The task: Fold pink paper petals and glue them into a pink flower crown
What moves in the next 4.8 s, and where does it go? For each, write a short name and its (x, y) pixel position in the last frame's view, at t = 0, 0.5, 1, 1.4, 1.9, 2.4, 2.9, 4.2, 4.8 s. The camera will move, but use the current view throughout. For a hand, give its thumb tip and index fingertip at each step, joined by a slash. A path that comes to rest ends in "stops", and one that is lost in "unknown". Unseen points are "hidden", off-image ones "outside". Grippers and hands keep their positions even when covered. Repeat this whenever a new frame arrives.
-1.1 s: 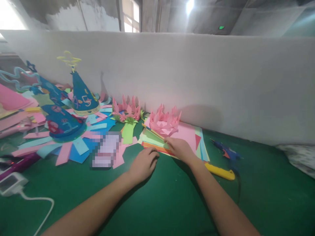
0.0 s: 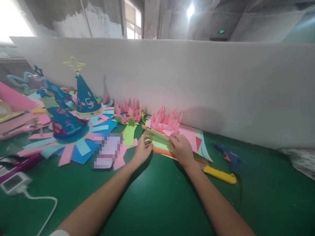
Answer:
left hand: (151, 144)/(149, 138) (151, 143)/(146, 131) (149, 144)/(146, 134) (149, 146)/(151, 137) (149, 146)/(151, 134) (147, 146)/(145, 137) (146, 145)/(144, 137) (145, 145)/(147, 131) (143, 145)/(151, 137)
right hand: (170, 141)/(169, 141) (170, 141)/(170, 144) (173, 144)/(167, 144) (175, 146)/(167, 143) (170, 148)/(168, 149) (166, 148)/(168, 151) (166, 147)/(168, 150) (168, 142)/(170, 146) (168, 146)/(169, 150)

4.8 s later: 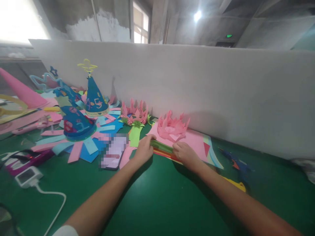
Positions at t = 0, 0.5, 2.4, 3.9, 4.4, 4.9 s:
light green paper sheet: (163, 146) (164, 148) (190, 155) (165, 207) (157, 187) (158, 187)
light green paper sheet: hidden hidden (187, 162) (163, 210) (157, 224) (160, 223)
left hand: (149, 147)/(158, 139) (156, 140)/(160, 142) (149, 140)/(153, 141) outside (151, 156)/(152, 151) (157, 162)/(159, 155)

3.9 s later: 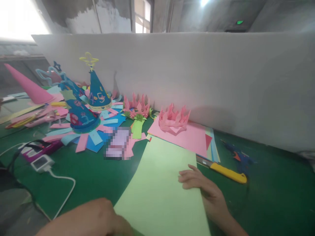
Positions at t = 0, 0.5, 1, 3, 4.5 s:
light green paper sheet: (165, 190) (157, 175) (159, 175) (163, 165) (157, 176)
light green paper sheet: (163, 194) (157, 205) (161, 205) stops
left hand: outside (152, 147)/(153, 143) (158, 153)/(161, 146) (154, 150)/(154, 151) unknown
right hand: (191, 189)/(185, 190) (183, 176)/(181, 170) (183, 176)/(182, 167) (192, 177)/(177, 166) (183, 175)/(180, 163)

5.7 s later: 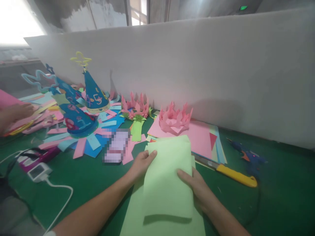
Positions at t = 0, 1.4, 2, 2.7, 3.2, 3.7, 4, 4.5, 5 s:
light green paper sheet: (168, 177) (168, 187) (168, 193) (166, 192) (165, 193) (163, 193) (163, 194) (163, 192) (167, 179)
left hand: (158, 151)/(159, 157) (158, 151)/(156, 153) (160, 154)/(152, 163) (159, 153)/(146, 161) (158, 152)/(145, 160) (158, 152)/(144, 159) (158, 152)/(145, 159) (158, 152)/(149, 149) (158, 160)/(158, 150)
right hand: (178, 168)/(173, 162) (177, 169)/(171, 166) (186, 153)/(183, 155) (186, 156)/(183, 164) (185, 156)/(183, 164) (184, 157)/(191, 170) (182, 158)/(198, 171) (182, 158)/(193, 171) (185, 157)/(185, 150)

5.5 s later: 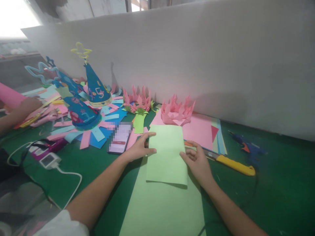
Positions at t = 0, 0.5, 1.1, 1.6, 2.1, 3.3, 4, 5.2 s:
left hand: (156, 151)/(156, 135) (155, 152)/(158, 136) (154, 149)/(154, 146) (153, 148)/(153, 147) (152, 148)/(153, 147) (155, 150)/(159, 151) (161, 157)/(170, 151) (161, 157)/(170, 150)
right hand: (181, 152)/(187, 142) (173, 165)/(166, 155) (167, 172)/(156, 166) (165, 175)/(155, 168) unknown

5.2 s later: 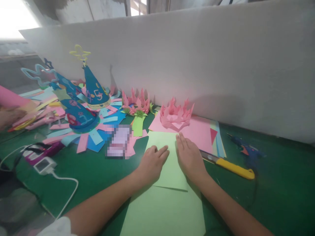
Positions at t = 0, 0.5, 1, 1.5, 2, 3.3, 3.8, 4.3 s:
light green paper sheet: (165, 159) (163, 158) (159, 155) (159, 155) (159, 155) (156, 155) stops
yellow utility knife: (227, 165) (227, 165) (227, 165) (227, 165) (224, 163) (204, 192) stops
left hand: (160, 161)/(169, 154) (159, 160)/(169, 153) (168, 163)/(165, 150) (169, 165)/(166, 149) (173, 197)/(175, 163) (171, 167)/(171, 159) (175, 169)/(174, 154) (175, 170)/(173, 154)
right hand: (182, 149)/(176, 138) (177, 159)/(174, 154) (178, 172)/(175, 170) (182, 190)/(185, 196) (221, 164)/(214, 154) (203, 190)/(190, 177) (197, 188)/(189, 177) (199, 188)/(192, 179)

